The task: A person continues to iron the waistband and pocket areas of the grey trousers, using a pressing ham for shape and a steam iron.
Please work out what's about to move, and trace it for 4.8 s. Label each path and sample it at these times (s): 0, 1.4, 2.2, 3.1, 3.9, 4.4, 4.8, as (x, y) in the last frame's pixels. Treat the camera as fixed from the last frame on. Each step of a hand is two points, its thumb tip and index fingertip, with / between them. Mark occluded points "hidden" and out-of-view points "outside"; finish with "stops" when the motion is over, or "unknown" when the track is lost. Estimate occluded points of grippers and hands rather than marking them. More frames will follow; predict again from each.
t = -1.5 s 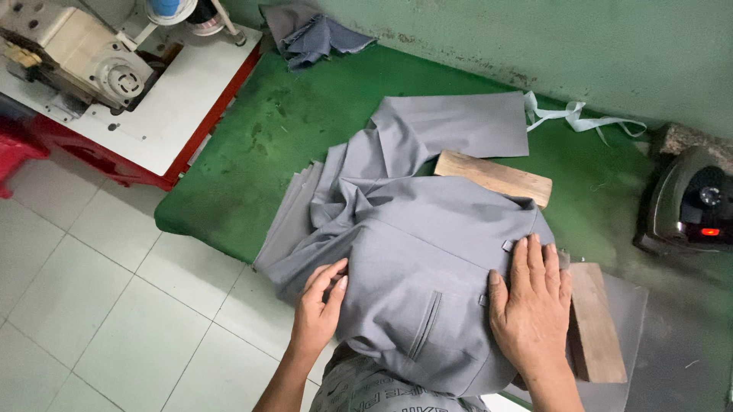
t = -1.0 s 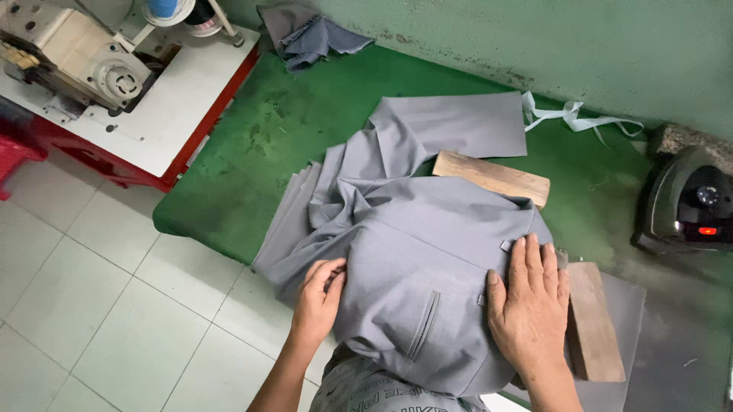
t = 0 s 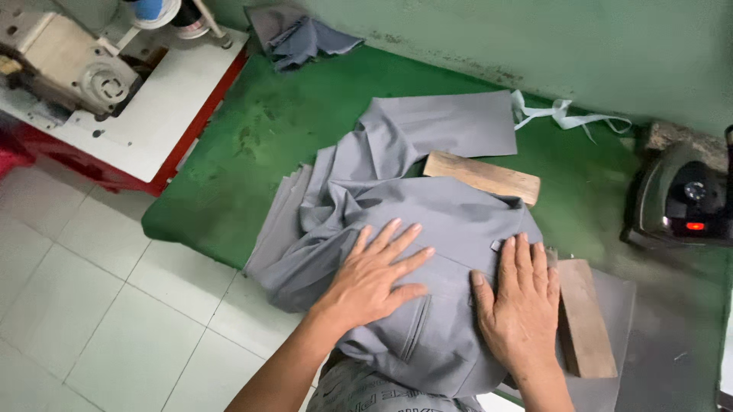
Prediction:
black steam iron: (685, 200) (710, 193) (635, 229) (639, 194) (521, 214) (605, 278) (538, 318)
left hand: (426, 295)/(432, 253) (514, 313)/(510, 251) (462, 291)/(449, 209) (463, 294)/(448, 206) (405, 238)/(383, 182) (418, 259)/(409, 205) (418, 261)/(410, 209)
right hand: (476, 284)/(511, 246) (705, 152)/(717, 172) (532, 199)/(601, 231) (549, 207)/(607, 224) (440, 186)/(484, 199) (547, 239)/(598, 255) (483, 310)/(536, 316)

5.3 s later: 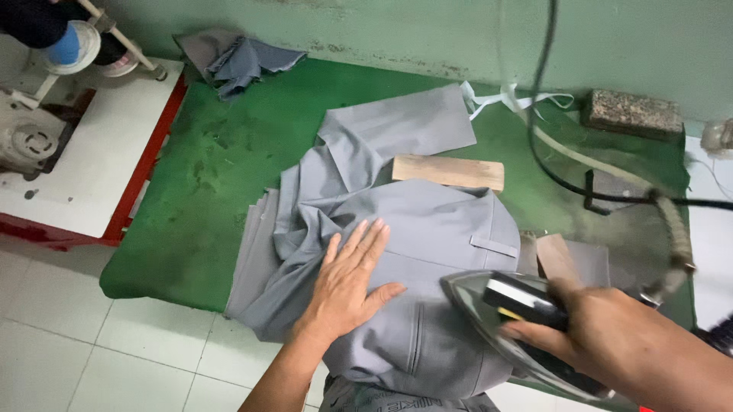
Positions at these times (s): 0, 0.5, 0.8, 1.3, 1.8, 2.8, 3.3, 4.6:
black steam iron: (538, 338) (577, 294) (511, 263) (507, 237) (583, 260) (549, 339) (581, 270) (529, 318)
left hand: (403, 293)/(387, 234) (404, 294)/(391, 244) (396, 283)/(374, 232) (389, 255)/(363, 210) (393, 260)/(368, 218) (424, 283)/(411, 225) (442, 265)/(435, 220) (392, 295)/(379, 243)
right hand: (508, 337)/(559, 336) (532, 280)/(577, 287) (452, 246)/(502, 248) (439, 207)/(487, 211) (537, 203)/(612, 235) (508, 335)/(552, 329) (528, 227)/(571, 248) (493, 332)/(541, 323)

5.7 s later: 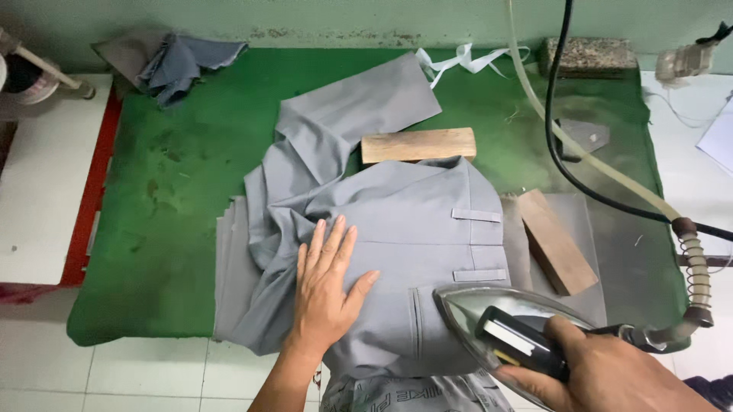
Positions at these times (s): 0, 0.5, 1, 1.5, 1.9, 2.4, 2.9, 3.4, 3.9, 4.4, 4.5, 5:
black steam iron: (533, 349) (525, 307) (479, 276) (598, 290) (518, 228) (597, 240) (621, 111) (588, 106) (594, 99) stops
brown wooden clapper block: (555, 243) (555, 243) (555, 243) (555, 243) (555, 243) (555, 243) (555, 243) (555, 243) (594, 201) (489, 248) (466, 252) (463, 267)
left hand: (375, 279)/(355, 235) (378, 283)/(353, 236) (371, 277)/(337, 232) (371, 278)/(341, 235) (367, 275)/(338, 234) (366, 279)/(332, 235) (364, 262)/(334, 223) (367, 267)/(338, 228) (373, 253)/(343, 219) (337, 245)/(322, 218) (331, 245)/(322, 220) (363, 258)/(342, 219)
right hand: (504, 378)/(557, 377) (491, 311)/(535, 298) (419, 256)/(483, 262) (564, 268)/(595, 255) (464, 203)/(513, 214) (568, 212)/(594, 212) (643, 44)/(645, 82) (607, 41)/(610, 72) (516, 246)/(536, 206) (437, 291)/(416, 248) (406, 292)/(387, 248) (404, 293)/(388, 250)

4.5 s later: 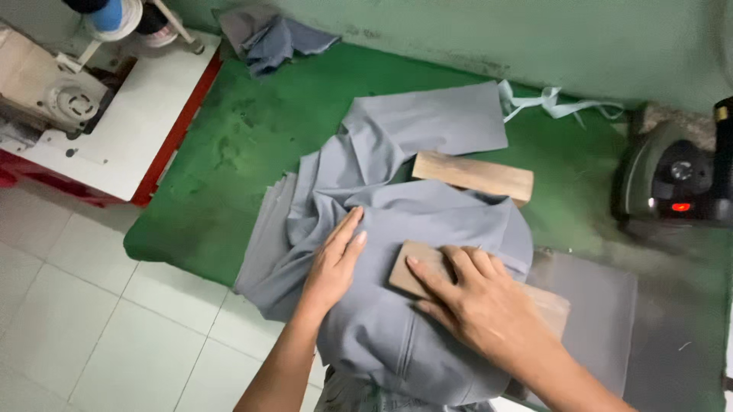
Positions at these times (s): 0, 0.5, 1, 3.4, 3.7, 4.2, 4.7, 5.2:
grey trousers: (389, 232) (389, 232) (389, 232) (496, 117) (437, 170) (436, 188) (429, 192) (429, 192)
brown wooden clapper block: (479, 293) (476, 306) (507, 257) (603, 285) stops
left hand: (361, 242)/(360, 216) (387, 264)/(378, 221) (403, 271)/(391, 223) (371, 101)/(388, 69) (320, 270)/(340, 254) (330, 298)/(340, 289) (422, 303)/(427, 260) (434, 283)/(430, 230)
right hand: (416, 309)/(411, 262) (414, 310)/(412, 264) (456, 268)/(455, 223) outside (588, 323)/(588, 271) (575, 352)/(570, 299) (554, 385)/(565, 321) (456, 296)/(469, 244)

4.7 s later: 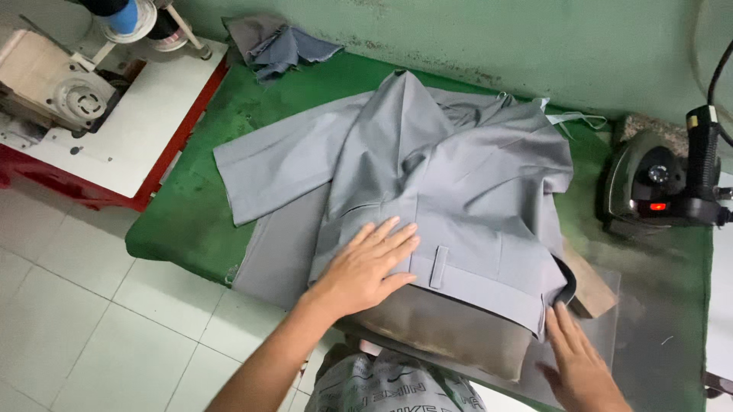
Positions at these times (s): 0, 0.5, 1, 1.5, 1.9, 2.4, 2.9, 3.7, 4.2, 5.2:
black steam iron: (662, 181) (662, 181) (662, 181) (653, 192) (543, 261) (480, 235) (532, 309) (533, 279) (407, 225) (448, 268)
left hand: (414, 284)/(419, 245) (426, 266)/(422, 218) (342, 226)/(337, 222) (408, 275)/(380, 231) (386, 232)/(383, 199) (369, 247)/(362, 212) (366, 242)/(360, 212) (352, 234)/(355, 210) (292, 247)/(290, 223) (367, 243)/(355, 187)
right hand: (539, 374)/(548, 311) (446, 280)/(458, 232) (573, 251)/(581, 248) (666, 129)/(664, 127) (506, 223)/(541, 223) (430, 176)/(482, 208) (501, 255)/(541, 289) (482, 247)/(535, 257) (342, 190)/(392, 206) (402, 205)/(408, 195)

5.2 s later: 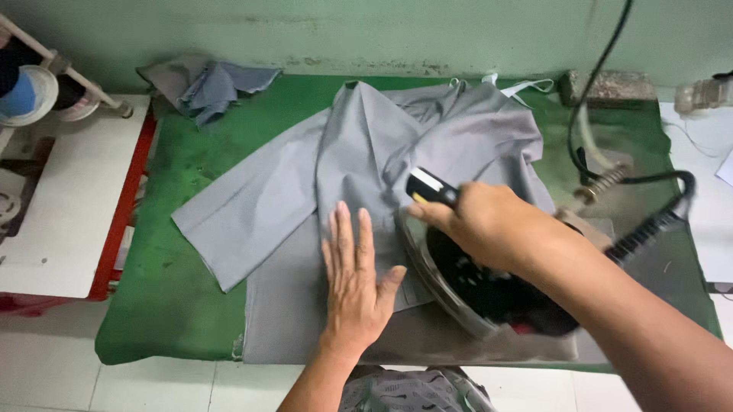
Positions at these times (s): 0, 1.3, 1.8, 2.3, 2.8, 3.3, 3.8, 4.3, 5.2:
black steam iron: (483, 272) (584, 271) (558, 235) (494, 273) (417, 264) (520, 293) (513, 308) (491, 246) (550, 286)
left hand: (400, 275)/(364, 218) (413, 271)/(385, 226) (409, 270)/(379, 230) (354, 276)/(343, 247) (331, 351)/(341, 351) (396, 297)/(364, 250) (385, 291)/(354, 252) (388, 288)/(363, 251) (385, 292)/(368, 256)
right hand: (424, 224)/(419, 209) (524, 218)/(577, 245) (495, 174)/(573, 223) (418, 247)/(464, 243) (340, 276)/(397, 248) (450, 272)/(501, 270) (439, 273)/(495, 280) (433, 176)/(488, 215) (518, 213)/(552, 239)

